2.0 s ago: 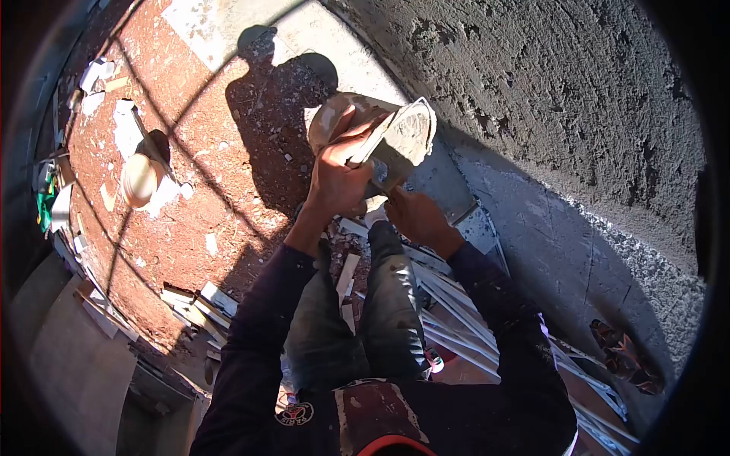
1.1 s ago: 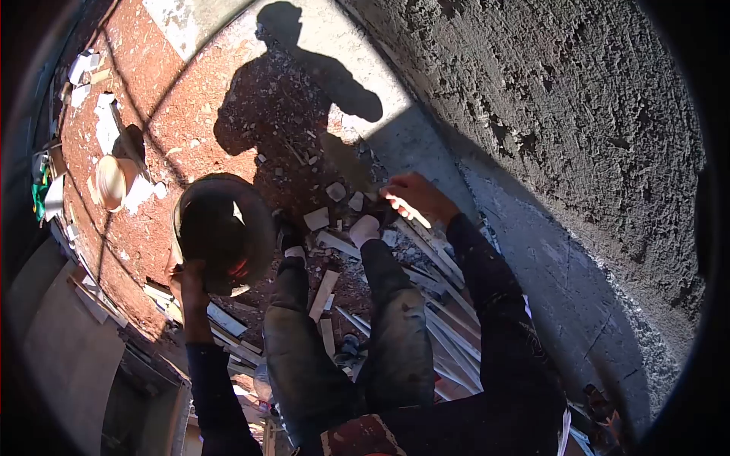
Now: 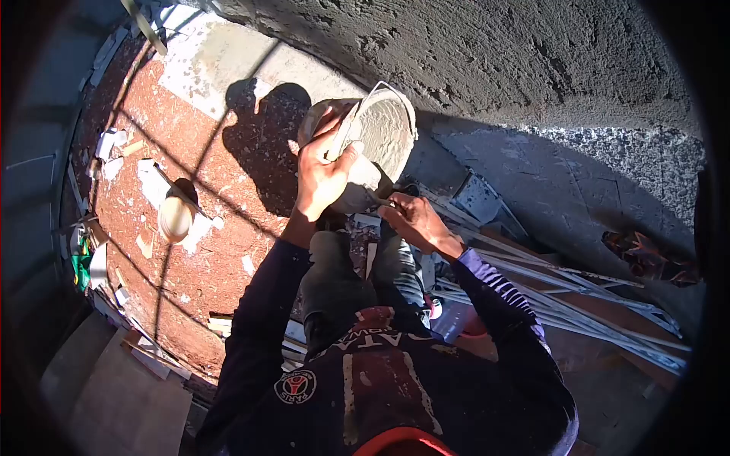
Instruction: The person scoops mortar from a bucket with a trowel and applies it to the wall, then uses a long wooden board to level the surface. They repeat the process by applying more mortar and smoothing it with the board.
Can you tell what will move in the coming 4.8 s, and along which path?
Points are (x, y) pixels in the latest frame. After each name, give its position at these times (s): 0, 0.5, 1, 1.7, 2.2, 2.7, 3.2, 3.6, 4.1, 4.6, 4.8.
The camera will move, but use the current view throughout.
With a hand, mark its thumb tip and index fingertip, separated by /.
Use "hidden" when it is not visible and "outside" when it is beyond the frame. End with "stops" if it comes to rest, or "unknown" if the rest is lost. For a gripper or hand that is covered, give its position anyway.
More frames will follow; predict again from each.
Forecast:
mortar-coated bucket with wire handle: (363, 148) (328, 155) (308, 219) (380, 181) (312, 177) (312, 214) (344, 176) (309, 258) (262, 217) (286, 214) (310, 206)
metal trowel with wooden handle: (370, 185) (365, 168) (459, 104) (385, 202) (346, 198) (438, 86) (410, 155) (357, 210) (291, 233) (338, 160) (404, 67)
left hand: (353, 144)/(353, 120) (302, 172)/(291, 155) (296, 232)/(289, 230) (376, 187)/(381, 167) (284, 190)/(275, 180) (300, 227)/(296, 230) (323, 184)/(307, 169) (292, 252)/(283, 227) (242, 240)/(226, 223) (268, 228)/(267, 231) (290, 217)/(287, 220)
right hand: (386, 211)/(392, 211) (380, 198)/(388, 194) (473, 113)/(472, 119) (394, 227)/(400, 218) (365, 218)/(372, 212) (452, 91)/(450, 98) (452, 193)/(453, 179) (376, 230)/(376, 210) (320, 261)/(325, 250) (359, 162)/(364, 164) (417, 71)/(417, 76)

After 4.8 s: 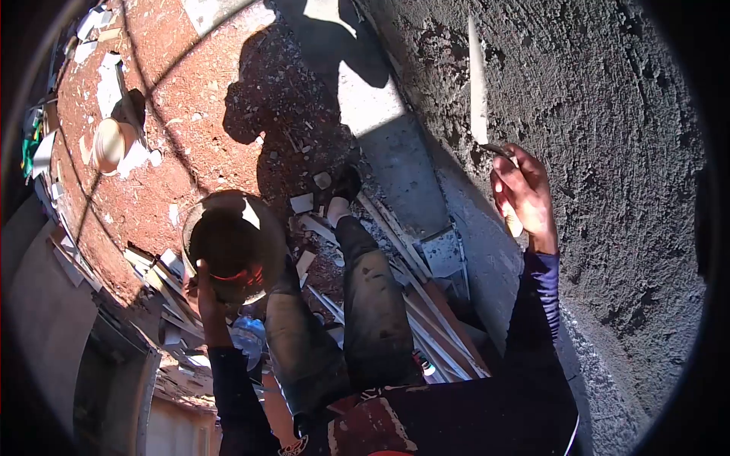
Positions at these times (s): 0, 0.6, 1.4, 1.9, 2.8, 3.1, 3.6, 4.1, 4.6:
mortar-coated bucket with wire handle: (234, 246) (111, 380) (53, 344) (177, 243) hidden hidden hidden hidden hidden
metal trowel with wooden handle: (481, 132) (260, 397) (97, 363) (315, 130) hidden hidden hidden hidden hidden
right hand: (496, 158)/(488, 160) outside (136, 422)/(131, 393) (336, 145)/(344, 160) unknown

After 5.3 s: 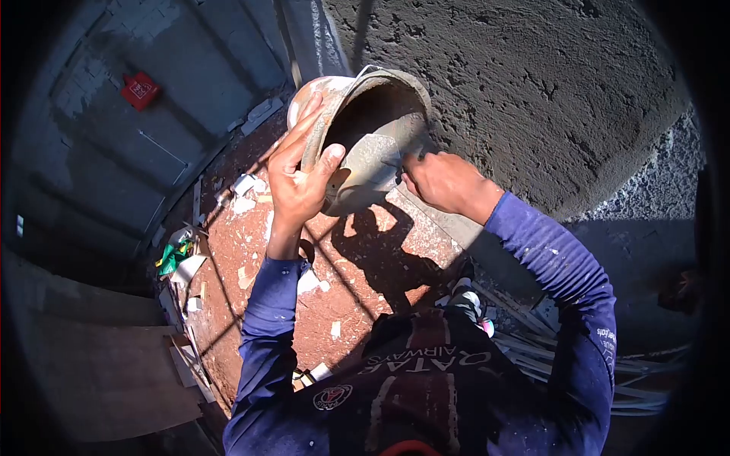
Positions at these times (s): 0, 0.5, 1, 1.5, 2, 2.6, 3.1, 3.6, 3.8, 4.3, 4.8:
mortar-coated bucket with wire handle: (360, 137) (366, 181) (382, 257) (395, 229) (383, 201) (361, 158) stops
metal trowel with wooden handle: (382, 162) (374, 213) (453, 214) (463, 185) (403, 210) (365, 209) (354, 186) stops
long wooden screed board: (284, 34) (284, 34) (284, 34) (284, 34) (284, 34) (284, 34) (284, 34) (284, 34) (284, 34) (284, 45) (269, 57)
left hand: (339, 143)/(329, 108) (343, 187)/(339, 184) (357, 274)/(354, 280) (380, 242)/(373, 244) (369, 205)/(367, 205) (347, 232)/(346, 234) (311, 285)/(311, 289) (275, 138)/(270, 135) (273, 58)/(269, 54) (284, 20)/(275, 20) outside/(230, 0)
right hand: (411, 175)/(419, 166) (395, 213)/(400, 204) (463, 194)/(469, 200) (472, 179)/(474, 178) (397, 215)/(403, 217) (361, 208)/(364, 208) (366, 204)/(371, 199) (375, 169)/(379, 171) (333, 119)/(338, 121) (289, 203)/(294, 211) (338, 181)/(340, 182)

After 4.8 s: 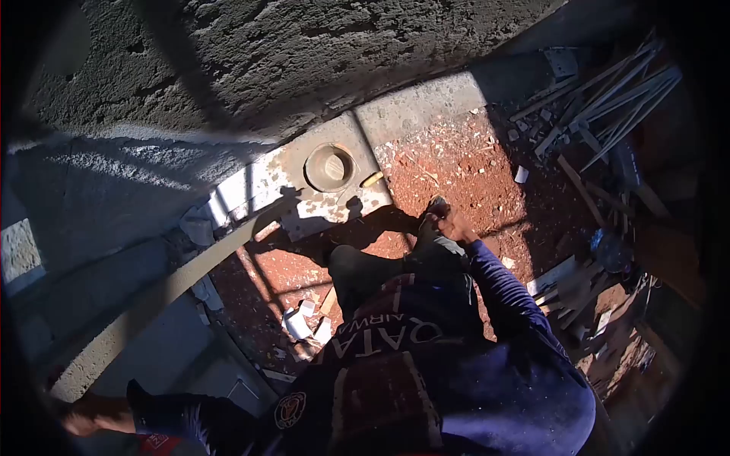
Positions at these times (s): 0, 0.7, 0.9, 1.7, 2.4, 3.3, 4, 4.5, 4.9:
long wooden screed board: (165, 292) (400, 142) (418, 112) (379, 106) (374, 104) (416, 87) (397, 98) (378, 101) (378, 98)
right hand: (435, 218)/(430, 214) (532, 112)/(516, 109) (530, 86)/(521, 89) (511, 87)/(512, 86) (500, 59)/(496, 59) (501, 57)/(492, 60) (494, 67)/(499, 63) (493, 62)/(499, 59) (500, 59)/(502, 54)

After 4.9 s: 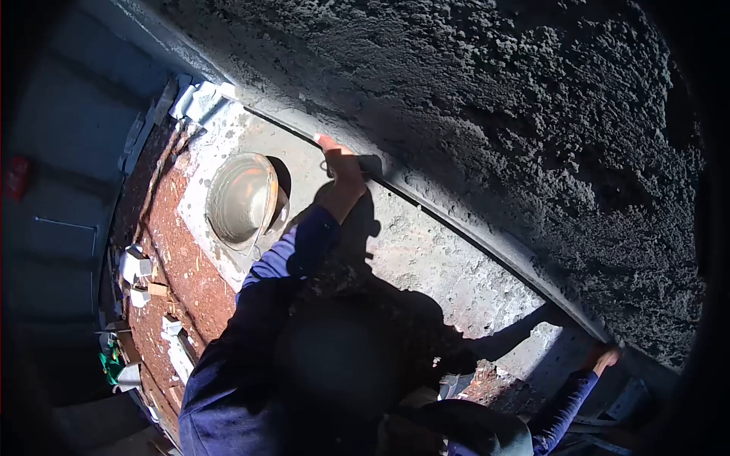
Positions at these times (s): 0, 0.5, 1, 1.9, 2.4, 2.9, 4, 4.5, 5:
long wooden screed board: (439, 203) (432, 198) (431, 197) (445, 215) (490, 235) (528, 244) (521, 249) (476, 212) (473, 214)
left hand: (317, 138)/(336, 142) (302, 127)/(324, 137) (293, 122)/(315, 132) (327, 139)/(359, 140) (327, 133)/(347, 136) (274, 97)/(302, 97) (339, 132)/(361, 141) (263, 88)/(277, 101) (344, 133)/(379, 142)
right hand: (603, 340)/(611, 337) (597, 353)/(605, 354) (603, 341)/(609, 340) (620, 339)/(622, 329) (632, 357)/(633, 339) (631, 352)/(634, 334) (637, 363)/(639, 351) (629, 336)/(632, 319) (641, 356)/(642, 345)

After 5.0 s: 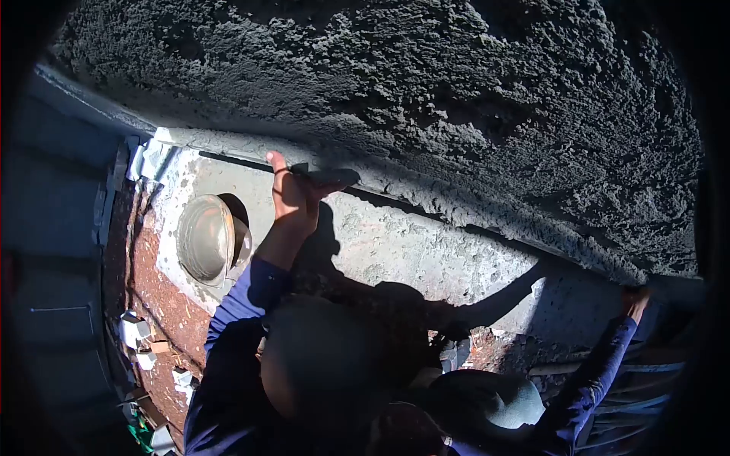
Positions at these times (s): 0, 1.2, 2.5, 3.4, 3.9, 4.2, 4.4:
long wooden screed board: (408, 192) (483, 217) (510, 170) (570, 195) (525, 188) (635, 122) (586, 133)
left hand: (264, 157)/(300, 154) (239, 147)/(262, 145) (147, 109)/(163, 116) (144, 113)/(163, 113) (160, 116)/(177, 108) (105, 99)/(115, 85) (146, 92)/(165, 75)
right hand: (641, 273)/(638, 262) (629, 279)/(619, 264) (677, 276)/(661, 261) (690, 279)/(669, 261) (676, 279)/(664, 257) unknown

